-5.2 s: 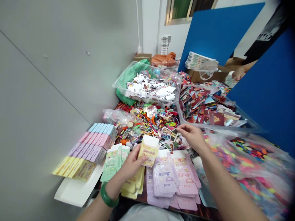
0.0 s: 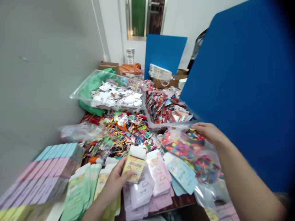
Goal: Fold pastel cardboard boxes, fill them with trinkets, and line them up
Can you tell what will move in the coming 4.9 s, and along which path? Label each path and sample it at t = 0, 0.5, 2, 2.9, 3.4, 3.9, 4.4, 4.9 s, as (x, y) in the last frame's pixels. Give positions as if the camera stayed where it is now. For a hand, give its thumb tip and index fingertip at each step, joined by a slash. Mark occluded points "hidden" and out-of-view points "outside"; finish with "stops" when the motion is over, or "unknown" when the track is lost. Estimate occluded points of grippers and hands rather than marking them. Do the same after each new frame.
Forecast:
yellow cardboard box: (134, 167) (135, 168) (131, 170) (130, 166) (126, 163) (126, 165) (128, 167) (127, 170)
blue stick trinket: hidden hidden (141, 136) (136, 153) hidden hidden hidden hidden
left hand: (135, 168)/(132, 156) (136, 172)/(134, 157) (129, 170)/(130, 165) (129, 168)/(129, 160) (125, 166)/(125, 157) (124, 168)/(124, 161) (126, 171)/(126, 162) (125, 173)/(126, 165)
right hand: (188, 127)/(192, 129) (138, 156)/(136, 158) (141, 137)/(142, 141) (142, 147)/(146, 151) (134, 155)/(130, 152) (143, 141)/(142, 143) (137, 136)/(136, 139) (137, 137)/(136, 139)

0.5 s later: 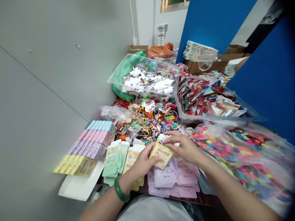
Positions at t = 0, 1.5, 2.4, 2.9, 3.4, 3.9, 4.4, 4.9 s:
yellow cardboard box: (161, 154) (157, 155) (156, 151) (153, 148) (153, 150) (154, 152) (154, 154) (158, 156)
blue stick trinket: hidden (168, 126) (166, 141) hidden hidden hidden hidden hidden
left hand: (162, 158)/(160, 144) (156, 155)/(156, 150) (156, 153)/(155, 146) (152, 150)/(151, 142) (151, 152)/(151, 145) (153, 155)/(153, 147) (152, 157)/(153, 149) (156, 160)/(156, 152)
right hand: (166, 144)/(163, 146) (168, 127)/(168, 131) (174, 137)/(177, 142) (161, 142)/(158, 139) (171, 131)/(168, 133) (163, 126)/(161, 128) (162, 126)/(161, 127) (151, 125)/(153, 126)

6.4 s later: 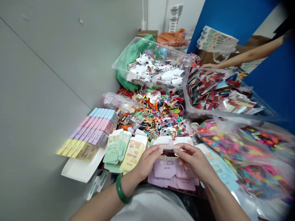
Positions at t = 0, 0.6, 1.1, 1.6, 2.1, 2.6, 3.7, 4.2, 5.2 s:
yellow cardboard box: (168, 152) (169, 156) (170, 157) (170, 157) (83, 154) (90, 153) stops
yellow cardboard box: (133, 153) (133, 153) (133, 153) (133, 153) (133, 153) (133, 153) (139, 152) (154, 155) (161, 156)
left hand: (163, 149)/(168, 148) (169, 159)/(167, 154) (167, 160)/(170, 154) (165, 161)/(169, 151) (81, 161)/(82, 155) (112, 155)/(110, 150) (132, 152)/(130, 143) (162, 158)/(164, 146) (165, 153)/(164, 144)
right hand: (173, 149)/(171, 149) (177, 159)/(173, 155) (181, 162)/(174, 156) (183, 164)/(177, 156) unknown

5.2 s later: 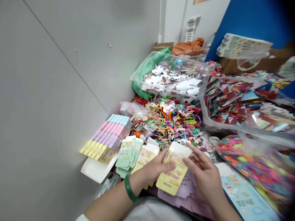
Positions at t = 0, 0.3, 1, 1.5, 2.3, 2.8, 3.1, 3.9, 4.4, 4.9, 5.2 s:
yellow cardboard box: (174, 169) (171, 174) (173, 174) (170, 173) (174, 174) (161, 154) (160, 152) (175, 155) (165, 156) (163, 152) (163, 151)
dark red mini passport booklet: hidden hidden hidden hidden hidden hidden hidden (198, 132) (177, 145) (167, 147) (167, 147)
left hand: (179, 167)/(178, 157) (183, 182)/(181, 171) (186, 181)/(184, 170) (182, 183)/(181, 171) (168, 148)/(172, 150) (167, 160)/(164, 152) (164, 159)/(158, 147) (174, 160)/(173, 147) (164, 158)/(164, 146) (162, 156)/(162, 146) (162, 154)/(161, 144)
right hand: (185, 159)/(185, 149) (182, 162)/(181, 162) (185, 158)/(181, 159) (184, 161)/(179, 163) (186, 153)/(183, 158) (203, 134)/(200, 137) (246, 107)/(250, 108) (217, 131)/(220, 129) (190, 142)/(189, 145) (189, 140)/(190, 143) (201, 131)/(201, 135)

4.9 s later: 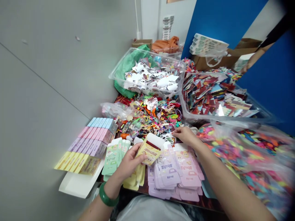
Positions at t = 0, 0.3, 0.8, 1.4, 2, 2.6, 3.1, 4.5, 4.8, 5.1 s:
yellow cardboard box: (149, 151) (149, 150) (153, 153) (160, 156) (162, 155) (162, 155) (161, 156) (155, 172) (155, 172) (150, 166)
dark red mini passport booklet: (153, 145) (152, 145) (158, 147) (162, 147) (166, 148) (166, 147) (165, 148) hidden hidden hidden
small pale plastic ruler: hidden (172, 129) (170, 142) hidden hidden hidden hidden hidden hidden hidden
left hand: (148, 156)/(147, 145) (147, 154)/(147, 143) (152, 156)/(151, 144) (159, 160)/(158, 148) (160, 155)/(158, 146) (162, 155)/(158, 146) (161, 156)/(158, 147) (153, 171)/(157, 162) (153, 173)/(158, 162) (148, 168)/(152, 159)
right hand: (173, 134)/(173, 137) (181, 125)/(181, 128) (181, 137)/(179, 141) (164, 147)/(163, 141) (240, 139)/(239, 140) (253, 135)/(258, 137) (257, 129)/(257, 131) (159, 155)/(155, 157) (145, 131)/(144, 129) (148, 121)/(149, 125)

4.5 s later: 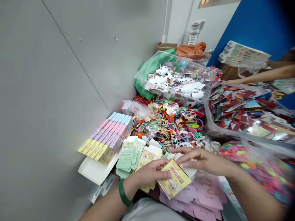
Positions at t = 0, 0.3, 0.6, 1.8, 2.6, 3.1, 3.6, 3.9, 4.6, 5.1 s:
yellow cardboard box: (175, 179) (175, 179) (169, 171) (174, 173) (177, 161) (185, 167) (190, 168) (191, 167) (191, 170) (188, 172)
amber pendant on a cord: hidden hidden hidden (170, 128) (187, 141) (190, 155) hidden hidden hidden hidden
left hand: (174, 178)/(176, 169) (174, 179)/(177, 169) (169, 173)/(171, 165) (175, 176)/(175, 168) (179, 165)/(177, 153) (187, 171)/(183, 158) (190, 171)/(186, 158) (188, 173)/(187, 162) (187, 170)/(187, 163) (190, 176)/(187, 172)
right hand: (182, 163)/(176, 163) (163, 134)/(161, 132) (167, 125)/(167, 128) (172, 129)/(174, 132) (192, 136)/(192, 141) (205, 153)/(196, 152) (202, 161)/(196, 154) (206, 166)/(204, 160) (194, 170)/(191, 166) (195, 177)/(192, 174)

